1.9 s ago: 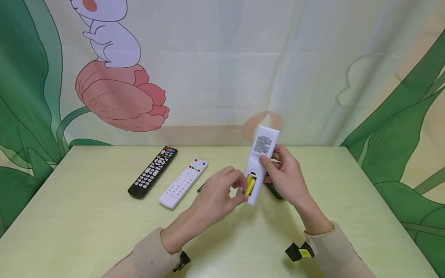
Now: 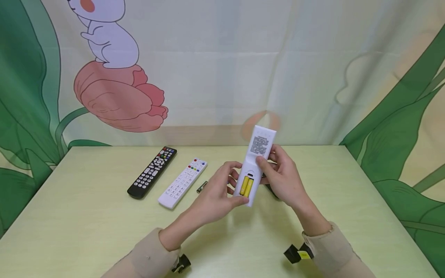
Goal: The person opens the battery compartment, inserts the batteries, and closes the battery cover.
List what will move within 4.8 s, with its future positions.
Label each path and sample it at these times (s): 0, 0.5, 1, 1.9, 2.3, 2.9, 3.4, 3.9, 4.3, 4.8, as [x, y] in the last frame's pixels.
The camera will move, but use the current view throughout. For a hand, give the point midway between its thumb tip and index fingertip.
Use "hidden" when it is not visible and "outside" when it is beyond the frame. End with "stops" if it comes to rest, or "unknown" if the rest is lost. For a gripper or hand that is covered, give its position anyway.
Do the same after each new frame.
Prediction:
white battery cover: hidden [201, 219] [201, 219] [201, 219] [201, 219] [202, 215] [202, 215] [203, 216] [206, 214] [213, 209]
left hand: [239, 178] [237, 178] [233, 176] [214, 187] [207, 196] [204, 203] [204, 203] [205, 201] [207, 199] [212, 194]

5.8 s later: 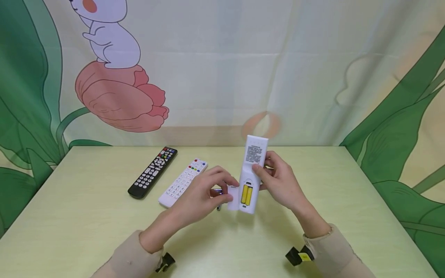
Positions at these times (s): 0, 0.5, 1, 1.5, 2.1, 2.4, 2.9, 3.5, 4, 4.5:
left hand: [229, 187] [233, 188] [235, 188] [237, 187] [237, 185] [236, 185] [233, 173] stops

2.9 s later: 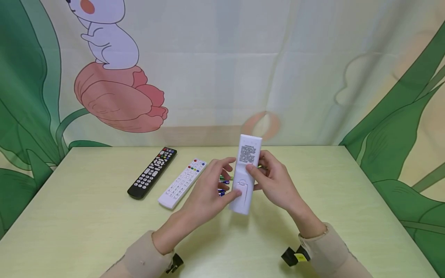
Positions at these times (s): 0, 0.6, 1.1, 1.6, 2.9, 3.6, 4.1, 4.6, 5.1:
white remote control: [246, 175] [246, 175] [245, 175] [244, 176] [243, 174] [244, 174] [248, 173] [260, 173] [276, 177]
left hand: [232, 173] [232, 172] [232, 171] [231, 173] [229, 170] [231, 169] [231, 173] [229, 183] [226, 188]
right hand: [241, 159] [240, 159] [240, 160] [239, 161] [237, 162] [236, 160] [239, 159] [248, 159] [260, 162]

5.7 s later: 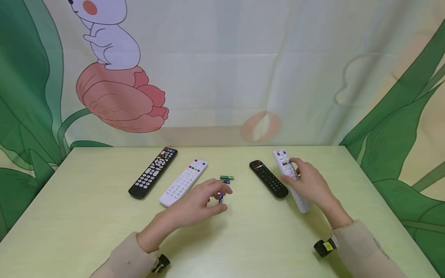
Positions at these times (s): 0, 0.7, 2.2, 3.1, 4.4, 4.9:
white remote control: [291, 180] [300, 181] [304, 183] stops
small black remote control: [268, 178] [268, 178] [265, 178] [257, 173] [255, 173] [251, 175]
right hand: [274, 164] [281, 167] [260, 169] [250, 170] [248, 165] [246, 167]

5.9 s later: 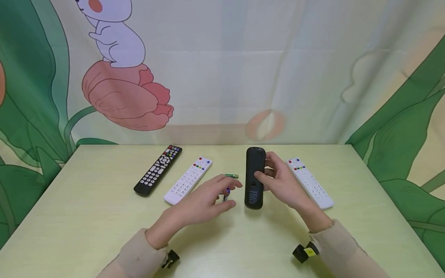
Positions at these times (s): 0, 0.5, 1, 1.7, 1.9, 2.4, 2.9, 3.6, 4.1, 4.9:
black battery cover: [253, 198] [246, 198] [245, 198] [242, 200] [242, 200] [243, 200] [243, 200] [244, 200] [246, 195] [246, 193]
left hand: [232, 189] [237, 187] [238, 186] [238, 185] [238, 185] [238, 184] stops

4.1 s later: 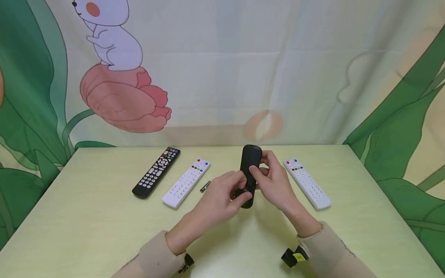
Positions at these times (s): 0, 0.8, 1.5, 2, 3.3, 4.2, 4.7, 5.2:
small black remote control: [250, 175] [253, 174] [262, 170] [263, 168] [265, 168] [262, 170] [260, 171] [257, 171]
black battery cover: [244, 196] [244, 194] [240, 197] [232, 212] [233, 216] stops
dark green battery: [205, 186] hidden hidden hidden hidden hidden [212, 182] [215, 182]
left hand: [239, 186] [238, 183] [234, 186] [229, 198] [214, 174] [208, 179] [209, 178] [212, 178]
right hand: [243, 159] [248, 157] [257, 154] [258, 153] [260, 153] [257, 154] [255, 155] [252, 154]

